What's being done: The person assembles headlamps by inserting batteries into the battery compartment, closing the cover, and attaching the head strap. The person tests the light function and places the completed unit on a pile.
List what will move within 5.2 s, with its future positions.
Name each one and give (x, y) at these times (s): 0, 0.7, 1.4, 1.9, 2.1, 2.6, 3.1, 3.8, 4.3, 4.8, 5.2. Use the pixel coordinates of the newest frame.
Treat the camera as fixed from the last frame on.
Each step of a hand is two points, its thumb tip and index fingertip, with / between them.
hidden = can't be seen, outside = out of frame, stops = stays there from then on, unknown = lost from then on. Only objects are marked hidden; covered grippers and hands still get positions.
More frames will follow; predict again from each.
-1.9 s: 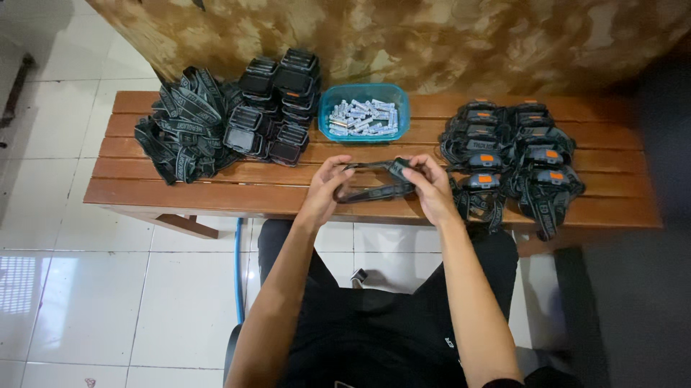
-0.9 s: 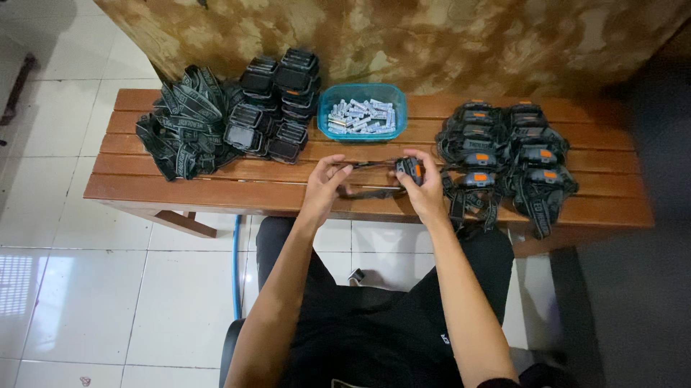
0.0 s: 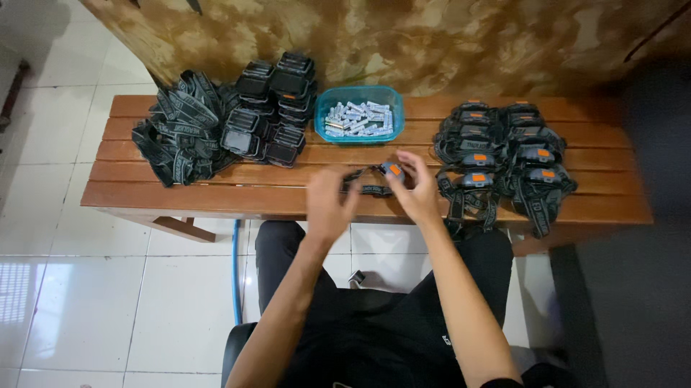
gray headlamp with orange button and strap: (393, 171) (392, 172) (377, 181) (379, 176) stops
left hand: (358, 184)/(355, 171) (378, 177)/(380, 172) (384, 197)/(384, 173) (379, 181)/(372, 162) (379, 181)/(373, 164) (369, 172)/(373, 157) (375, 180)/(376, 171) (376, 181)/(374, 179) (373, 177)/(373, 176) stops
right hand: (387, 177)/(399, 153) (381, 180)/(396, 156) (385, 185)/(383, 161) (388, 178)/(389, 165) (388, 178)/(388, 166) (381, 186)/(389, 163) (379, 185)/(384, 169) stops

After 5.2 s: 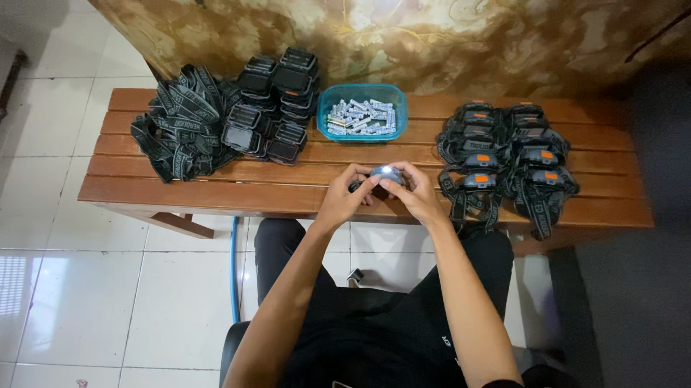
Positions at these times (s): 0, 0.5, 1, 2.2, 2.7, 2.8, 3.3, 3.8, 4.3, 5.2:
gray headlamp with orange button and strap: (387, 176) (387, 177) (387, 177) (387, 177) (388, 177) (387, 177) (391, 172) (400, 171) (412, 185) (419, 217)
left hand: (377, 180)/(376, 173) (377, 179)/(376, 173) (378, 180)/(375, 174) (377, 180)/(375, 173) (378, 181)/(375, 175) (377, 180)/(376, 173) (372, 177)/(368, 154) (358, 187)/(360, 186) (372, 221)/(370, 211) (398, 216)/(379, 189)
right hand: (382, 182)/(385, 169) (382, 183)/(385, 170) (381, 183)/(386, 169) (381, 183)/(387, 169) (384, 182)/(388, 169) (383, 182)/(388, 169) (386, 182)/(393, 158) (405, 172)/(399, 165) (415, 190)/(416, 177) (406, 226)/(423, 203)

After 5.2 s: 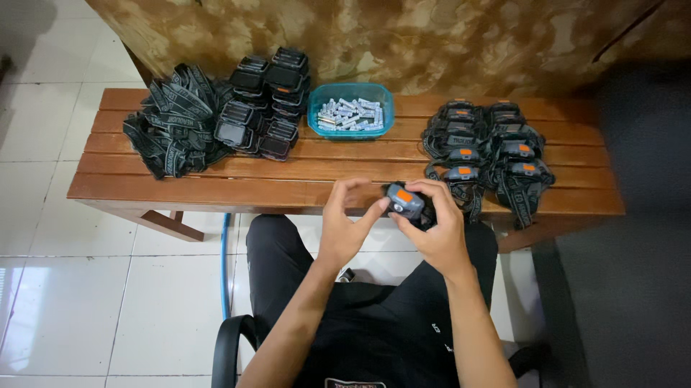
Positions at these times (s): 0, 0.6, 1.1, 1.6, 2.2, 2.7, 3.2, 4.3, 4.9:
gray headlamp with orange button and strap: (406, 202) (386, 211) (446, 220) (596, 145) (543, 104) stops
left hand: (387, 202)/(368, 177) (395, 220)/(396, 188) (425, 238)/(428, 205) (383, 167)/(378, 167) (395, 167)/(388, 170) stops
right hand: (394, 211)/(409, 188) (415, 222)/(435, 199) (445, 231)/(447, 210) (584, 162)/(596, 133) (542, 115)/(538, 96) (552, 116)/(561, 107) (556, 136)/(560, 129) (538, 121)/(541, 102) (546, 126)/(542, 125)

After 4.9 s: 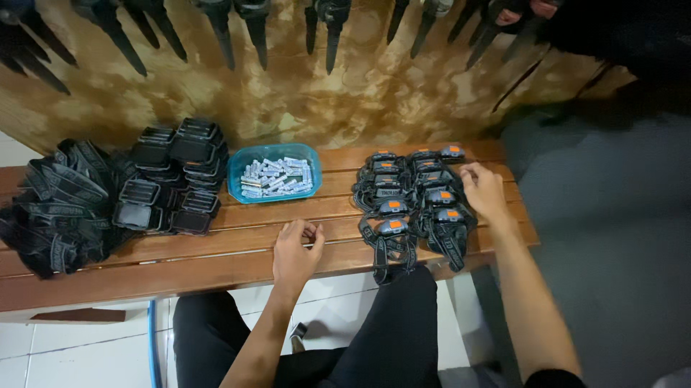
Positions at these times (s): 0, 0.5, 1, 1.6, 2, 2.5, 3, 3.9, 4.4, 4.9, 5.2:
black headlamp body with open cover: (195, 212) (195, 212) (195, 212) (190, 217) (213, 222) (292, 238) (285, 228) stops
small white battery: hidden hidden hidden hidden hidden hidden hidden hidden (288, 168) (318, 223) (308, 227)
left hand: (320, 230)/(314, 236) (322, 225)/(314, 238) (281, 225)/(285, 226) (203, 238)/(193, 233) (225, 239)/(210, 245) (283, 257)/(274, 253) (268, 234)/(259, 221) (285, 246)/(263, 234) (291, 251)/(266, 230) (300, 255)/(265, 234) (307, 254)/(265, 239)
right hand: (462, 171)/(459, 169) (469, 174)/(464, 166) (302, 230)/(299, 222) (310, 234)/(307, 233) (311, 234)/(308, 233) (315, 233)/(305, 217) (298, 245)/(299, 240) (295, 175)/(293, 171) (288, 170)/(287, 164) (322, 216)/(325, 213) (314, 222)/(321, 220)

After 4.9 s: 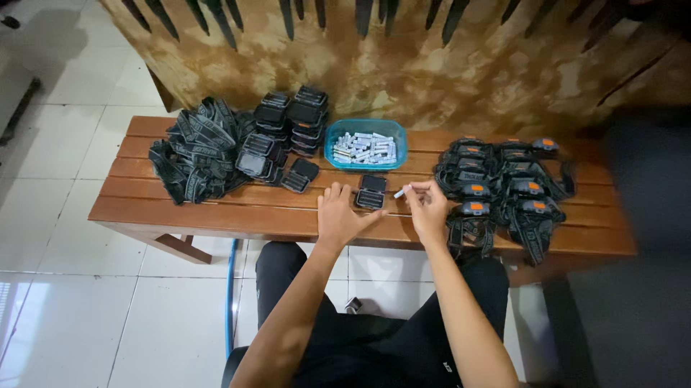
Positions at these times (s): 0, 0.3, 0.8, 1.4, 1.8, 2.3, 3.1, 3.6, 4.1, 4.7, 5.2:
small white battery: (402, 193) (393, 195) (389, 198) (382, 201) (381, 200) (381, 200) (380, 200) (379, 200) (383, 198) stops
left hand: (385, 216)/(355, 194) (392, 216)/(355, 198) (390, 220)/(367, 201) (386, 219)/(372, 200) (385, 218)/(374, 199) (385, 218)/(377, 196) (384, 217)/(377, 196) (382, 217)/(377, 195) (383, 214)/(377, 191) (377, 195)/(379, 187) (377, 198)/(380, 193)
right hand: (407, 187)/(409, 185) (400, 190)/(405, 190) (394, 192)/(402, 192) (390, 197)/(395, 196) (392, 201)/(393, 197) (391, 202)/(391, 197) (390, 201)/(393, 201) (396, 204)/(391, 202) (393, 196)/(393, 186) stops

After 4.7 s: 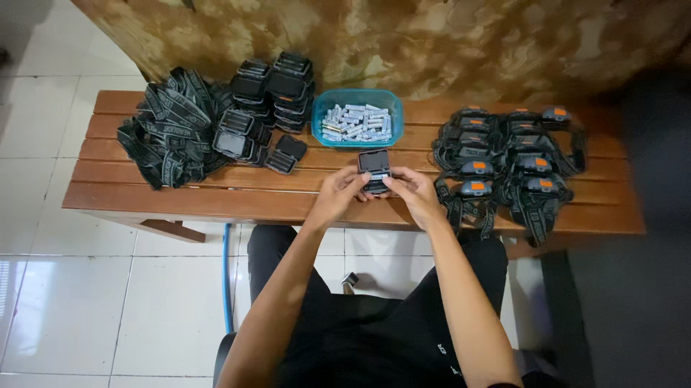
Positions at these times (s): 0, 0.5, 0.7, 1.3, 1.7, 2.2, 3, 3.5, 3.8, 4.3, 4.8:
small white battery: (377, 177) (378, 180) (377, 180) (373, 176) (390, 168) (378, 177) (368, 179) (365, 178) (364, 180) (372, 177) (378, 179)
right hand: (385, 181)/(385, 171) (385, 182)/(385, 172) (384, 182)/(384, 172) (380, 180)/(382, 175) (398, 175)/(399, 167) (385, 184)/(385, 173) (378, 186)/(386, 172) (373, 185)/(380, 175) (372, 186)/(375, 182) (376, 184)/(379, 177) (391, 181)/(391, 174)

